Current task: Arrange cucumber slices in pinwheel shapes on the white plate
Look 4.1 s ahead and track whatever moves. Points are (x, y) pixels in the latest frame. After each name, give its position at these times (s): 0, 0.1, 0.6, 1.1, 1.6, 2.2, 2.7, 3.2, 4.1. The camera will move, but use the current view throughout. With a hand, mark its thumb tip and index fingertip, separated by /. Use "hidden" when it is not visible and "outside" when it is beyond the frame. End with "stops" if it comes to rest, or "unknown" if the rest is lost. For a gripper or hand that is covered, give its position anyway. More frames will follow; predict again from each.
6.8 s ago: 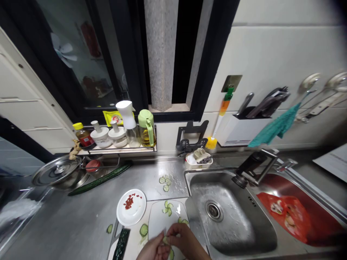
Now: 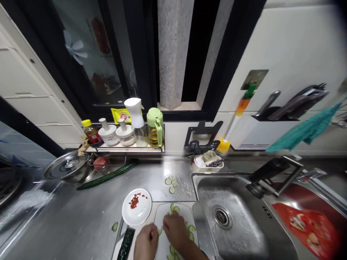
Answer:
cucumber slice: (149, 232) (149, 232) (149, 232) (149, 232) (149, 232) (148, 234) (159, 247) (162, 245) (162, 239)
left hand: (154, 231)/(156, 235) (154, 231)/(156, 233) (154, 230)/(155, 226) (154, 229)/(154, 226) (145, 233)/(145, 229) (145, 233)/(147, 233) (160, 241)/(159, 244) (162, 240)/(161, 242) (156, 230)/(156, 232)
right hand: (167, 225)/(164, 228) (166, 224)/(164, 227) (165, 223)/(163, 226) (165, 223)/(164, 227) (173, 239)/(170, 241) (173, 248)/(169, 247) (164, 243)/(161, 243) (168, 245)/(166, 245) (168, 238)/(162, 238)

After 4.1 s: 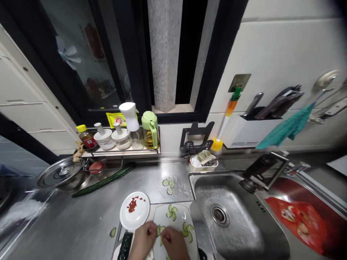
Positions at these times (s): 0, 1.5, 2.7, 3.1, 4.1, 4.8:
left hand: (154, 231)/(155, 234) (154, 225)/(157, 229) (125, 209)/(128, 210) (143, 224)/(145, 226) (157, 232)/(158, 236) (156, 233)/(157, 235)

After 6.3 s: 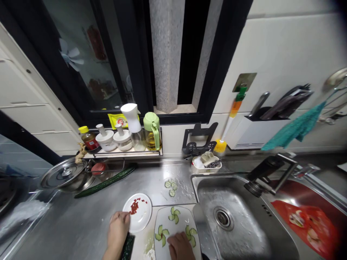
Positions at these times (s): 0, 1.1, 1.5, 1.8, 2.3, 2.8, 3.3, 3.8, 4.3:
left hand: (128, 214)/(130, 215) (172, 215)/(176, 217) (172, 215)/(176, 217) (171, 216)/(175, 217) (171, 215)/(175, 218) (171, 216)/(175, 217) (165, 216)/(168, 214) (130, 208)/(131, 206) (130, 207)/(132, 208)
right hand: (174, 245)/(168, 243) (181, 227)/(175, 217) (181, 226)/(174, 216) (181, 226)/(174, 216) (181, 226)/(174, 216) (181, 225)/(174, 215) (182, 227)/(175, 218) (180, 237)/(173, 232) (180, 239)/(173, 233)

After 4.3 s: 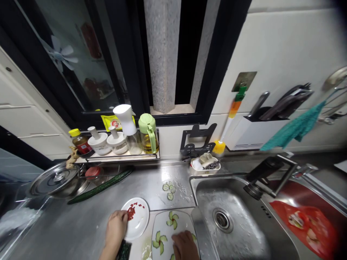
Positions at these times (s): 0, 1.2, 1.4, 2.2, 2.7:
left hand: (126, 213)/(128, 214) (187, 241)/(188, 247) (188, 241)/(190, 247) (185, 243)/(189, 247) (180, 239)/(184, 241)
right hand: (179, 245)/(171, 239) (198, 252)/(192, 249) (196, 252)/(191, 247) stops

